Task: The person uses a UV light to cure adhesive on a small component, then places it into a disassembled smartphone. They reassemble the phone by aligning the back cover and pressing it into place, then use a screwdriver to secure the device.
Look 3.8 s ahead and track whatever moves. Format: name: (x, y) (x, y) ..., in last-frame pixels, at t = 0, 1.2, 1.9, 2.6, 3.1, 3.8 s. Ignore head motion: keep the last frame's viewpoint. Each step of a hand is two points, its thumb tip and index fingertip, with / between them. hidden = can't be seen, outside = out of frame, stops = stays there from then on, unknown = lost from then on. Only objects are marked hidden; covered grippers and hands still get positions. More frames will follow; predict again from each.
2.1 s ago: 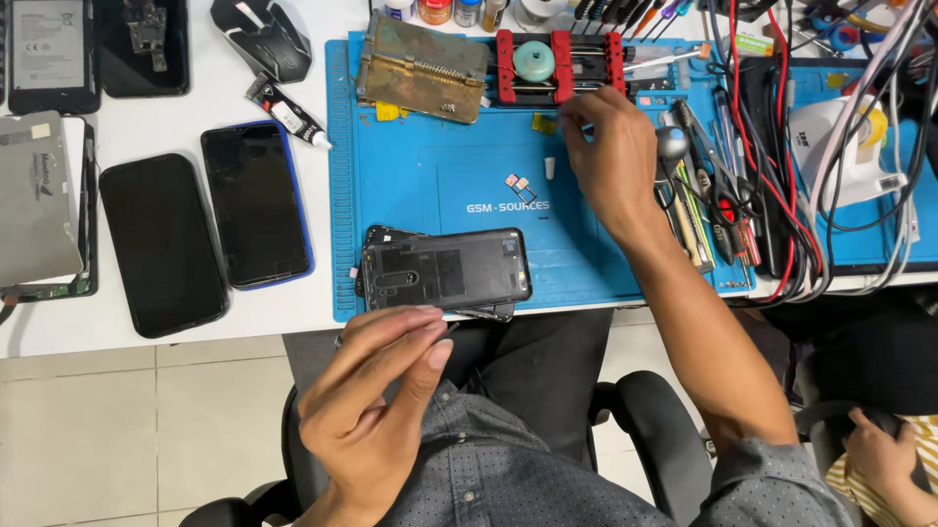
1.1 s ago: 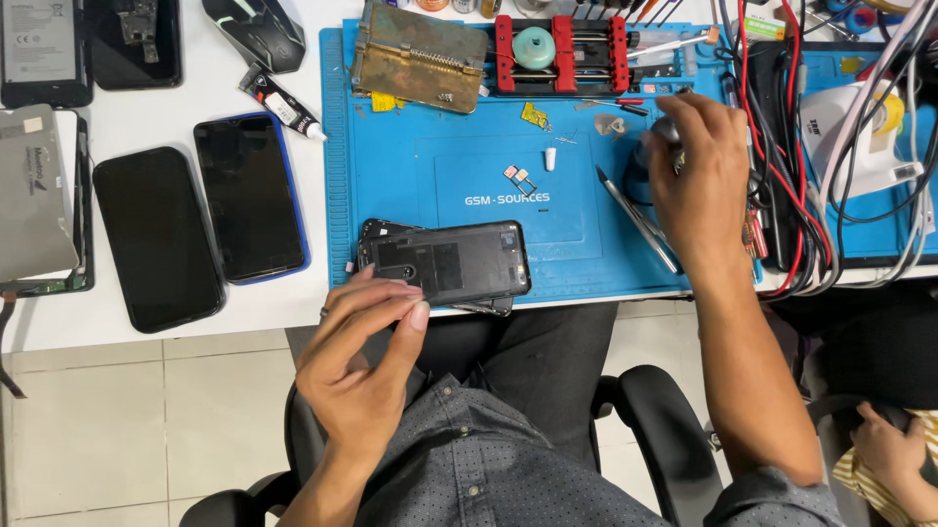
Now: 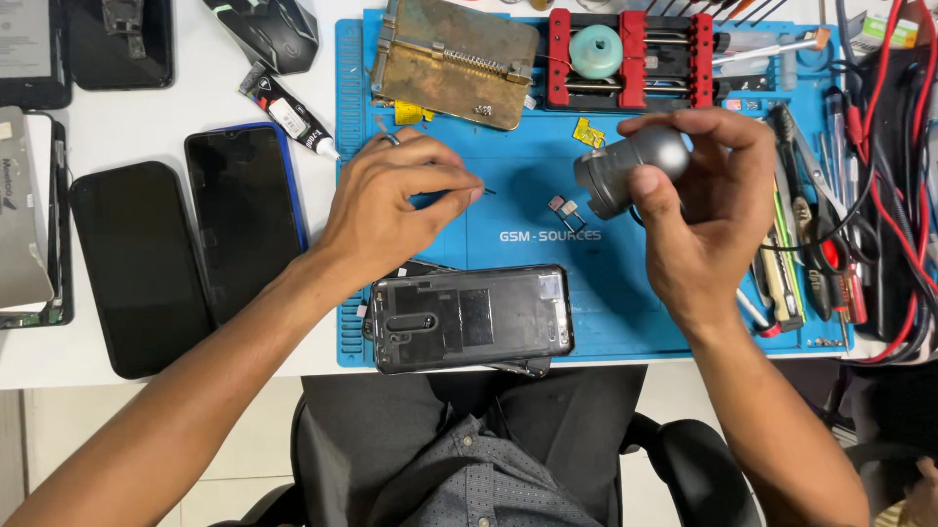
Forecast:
grey UV lamp: (633, 167) (581, 153) (527, 156) stops
left hand: (479, 191)/(481, 191) (469, 192)/(463, 202) (463, 192)/(450, 212) (457, 192)/(448, 211) (456, 207)/(441, 215) (462, 207)/(445, 215)
right hand: (641, 174)/(684, 129) (568, 172)/(644, 114) (510, 169)/(564, 128) (505, 168)/(562, 116) stops

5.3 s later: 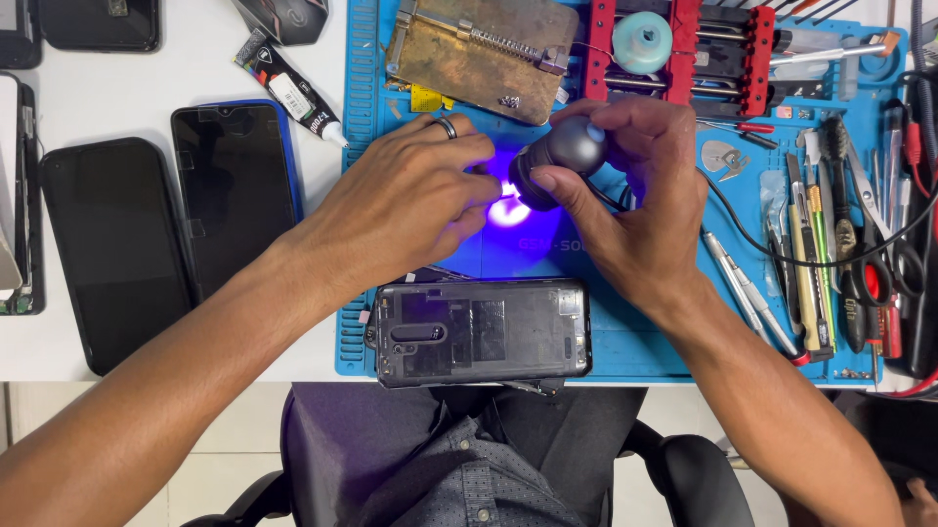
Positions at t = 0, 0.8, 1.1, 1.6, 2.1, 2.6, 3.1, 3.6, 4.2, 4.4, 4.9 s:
grey UV lamp: (560, 161) (556, 163) (555, 163) (556, 162) (558, 161) (558, 161) (566, 156) (811, 389) outside outside outside
small thin black component: (507, 198) (506, 198) (506, 198) (505, 197) (505, 197) (503, 196) (499, 193) (542, 385) outside outside outside
left hand: (486, 209)/(481, 205) (481, 210)/(483, 205) (481, 210)/(484, 205) (480, 210)/(484, 205) (480, 208)/(473, 207) (487, 206)/(469, 210) (481, 203)/(467, 207) (513, 403)/(507, 405) outside outside outside
right hand: (540, 172)/(609, 126) (542, 177)/(608, 125) (540, 176)/(609, 126) (540, 176)/(608, 127) (540, 174)/(609, 125) (544, 173)/(612, 124) (553, 169)/(622, 119) (852, 482)/outside outside outside outside

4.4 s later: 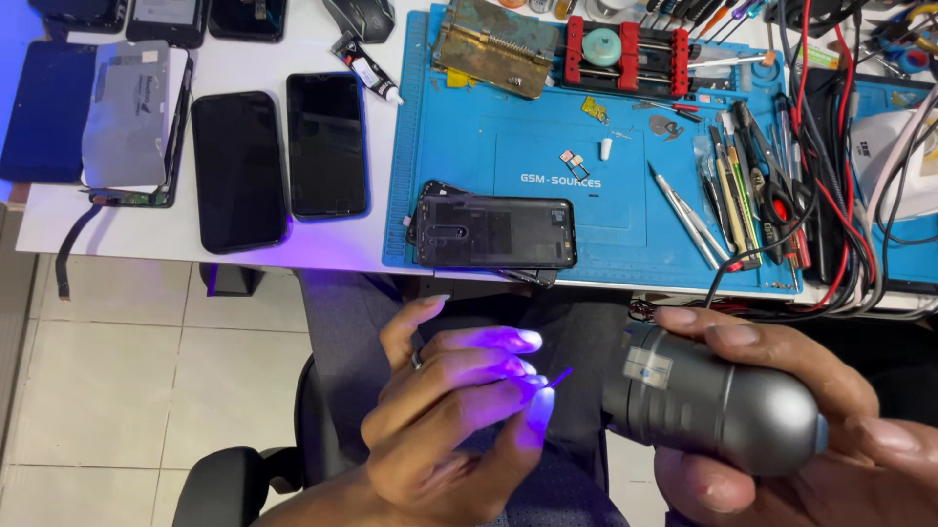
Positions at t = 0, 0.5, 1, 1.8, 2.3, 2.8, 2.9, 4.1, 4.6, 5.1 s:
grey UV lamp: (714, 401) (704, 380) (714, 377) (733, 374) (735, 364) (717, 350) (714, 346) (694, 322) stops
small thin black component: (558, 379) (559, 370) (574, 368) (595, 372) (595, 369) (594, 360) (594, 358) (587, 342) stops
left hand: (550, 389)/(538, 401) (552, 383)/(541, 394) (568, 378)/(558, 382) (580, 390)/(579, 388) (584, 387)/(578, 387) (588, 376)/(576, 383) (589, 373)/(576, 379) (576, 360)/(564, 362) stops
right hand: (796, 427)/(735, 346) (696, 407)/(759, 337) (705, 400)/(791, 343) (742, 399)/(820, 352) (749, 393)/(861, 365) (718, 382)/(851, 346) (718, 372)/(844, 345) (695, 372)/(827, 302) (693, 378)/(825, 305) (695, 371)/(825, 308)

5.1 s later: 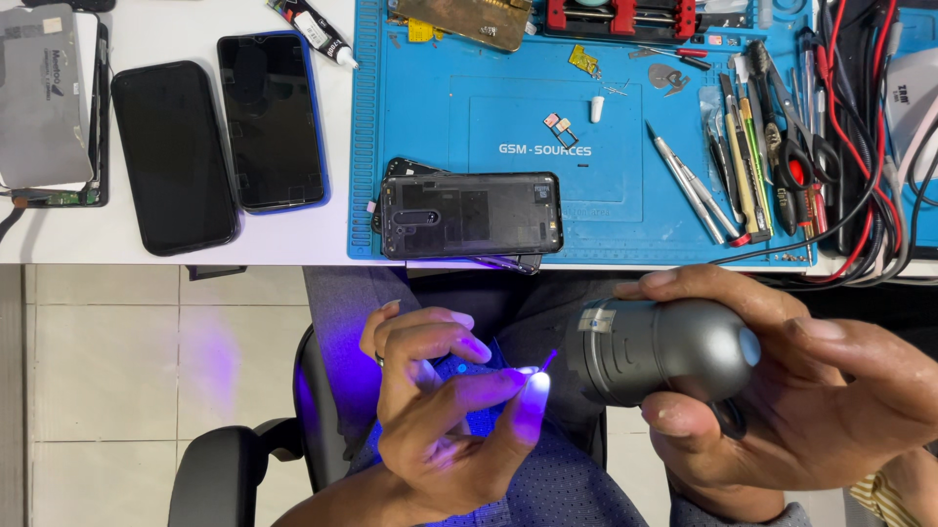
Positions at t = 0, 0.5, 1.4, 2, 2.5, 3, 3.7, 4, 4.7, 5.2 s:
grey UV lamp: (665, 351) (645, 338) (696, 254) (674, 190) stops
small thin black component: (547, 362) (543, 359) (528, 330) (527, 344) (544, 384) (549, 372) (518, 347) (514, 360) (520, 390) (519, 403)
silver craft knife: (684, 184) (684, 184) (684, 184) (684, 184) (684, 184) (684, 184) (696, 179) (732, 153) (563, 399) (548, 401)
left hand: (539, 385)/(528, 389) (534, 378)/(526, 381) (523, 337)/(515, 338) (510, 350)/(497, 343) (519, 379)/(517, 377) (534, 385)/(531, 374) (505, 362)/(494, 361) (510, 377)/(500, 378) (501, 404)/(490, 407) (501, 417)/(490, 423)
right hand: (671, 403)/(825, 345) (622, 396)/(651, 289) (701, 272)/(819, 255) (664, 199)/(699, 145) (564, 390)/(568, 360) (560, 386)/(576, 349) (674, 151)/(687, 147) (736, 109)/(739, 110) (573, 425)/(581, 379) (559, 427)/(579, 393)

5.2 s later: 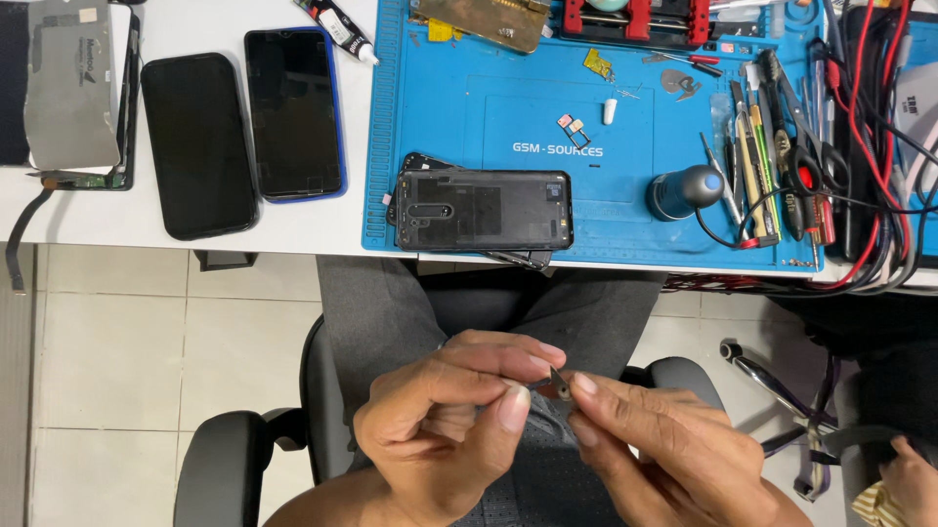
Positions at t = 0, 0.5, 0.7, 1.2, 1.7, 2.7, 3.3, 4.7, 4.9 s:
small thin black component: (536, 384) (538, 381) (536, 379) (536, 375) (537, 365) (536, 347) (538, 346) (532, 360) (541, 365)
silver craft knife: (561, 388) (561, 382) (560, 381) (559, 375) (550, 368) (549, 352) (548, 349) (643, 342) (686, 405)
left hand: (519, 397)/(508, 402) (520, 394)/(508, 393) (521, 392)/(510, 396) (522, 386)/(508, 388) (527, 376)/(493, 386) (519, 363)/(429, 350) (524, 362)/(436, 354) (519, 387)/(440, 377) (530, 392)/(452, 381)
right hand: (570, 416)/(591, 381) (575, 411)/(589, 374) (574, 412)/(588, 374) (574, 405)/(586, 371) (562, 402)/(579, 367) (558, 385)/(579, 354) (554, 384)/(578, 349) (655, 361)/(666, 321) (591, 391)/(619, 351)

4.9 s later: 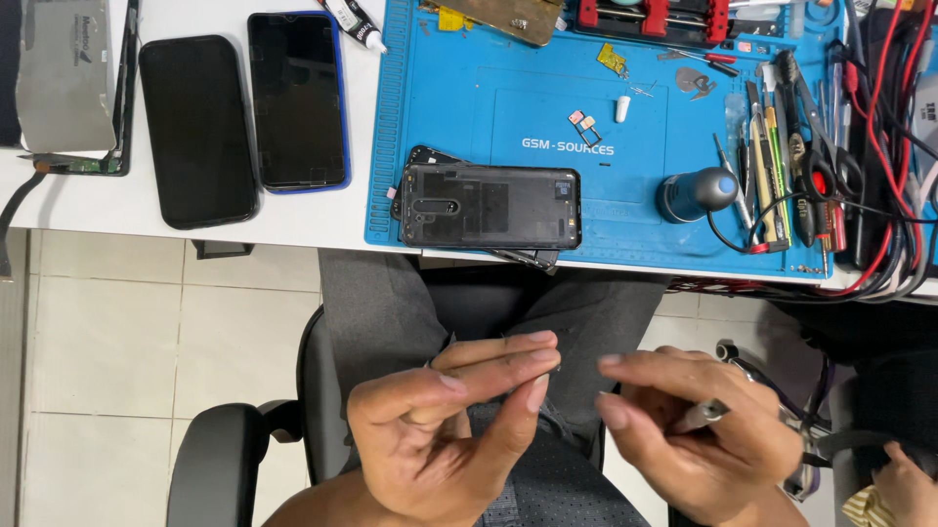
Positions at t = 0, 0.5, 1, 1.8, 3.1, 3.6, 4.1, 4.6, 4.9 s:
small thin black component: (553, 372) (577, 369) (582, 372) (561, 361) (572, 373) (573, 375) (557, 365) (527, 333) (533, 329)
silver craft knife: (699, 417) (677, 397) (680, 403) (610, 392) (587, 380) (697, 399) (793, 124) (771, 143) (771, 143)
left hand: (539, 399)/(461, 388) (559, 401)/(485, 385) (560, 403)/(489, 383) (543, 386)/(462, 359) (556, 400)/(478, 379) (555, 398)/(477, 375) (539, 384)/(470, 368) (503, 339)/(460, 326) (512, 332)/(480, 313)
right hand: (599, 397)/(628, 357) (579, 371)/(596, 350) (601, 369)/(607, 352) (597, 405)/(567, 370) (573, 392)/(564, 369) (682, 404)/(640, 369) (782, 119)/(794, 91) (560, 351)/(563, 316) (540, 341)/(542, 319)

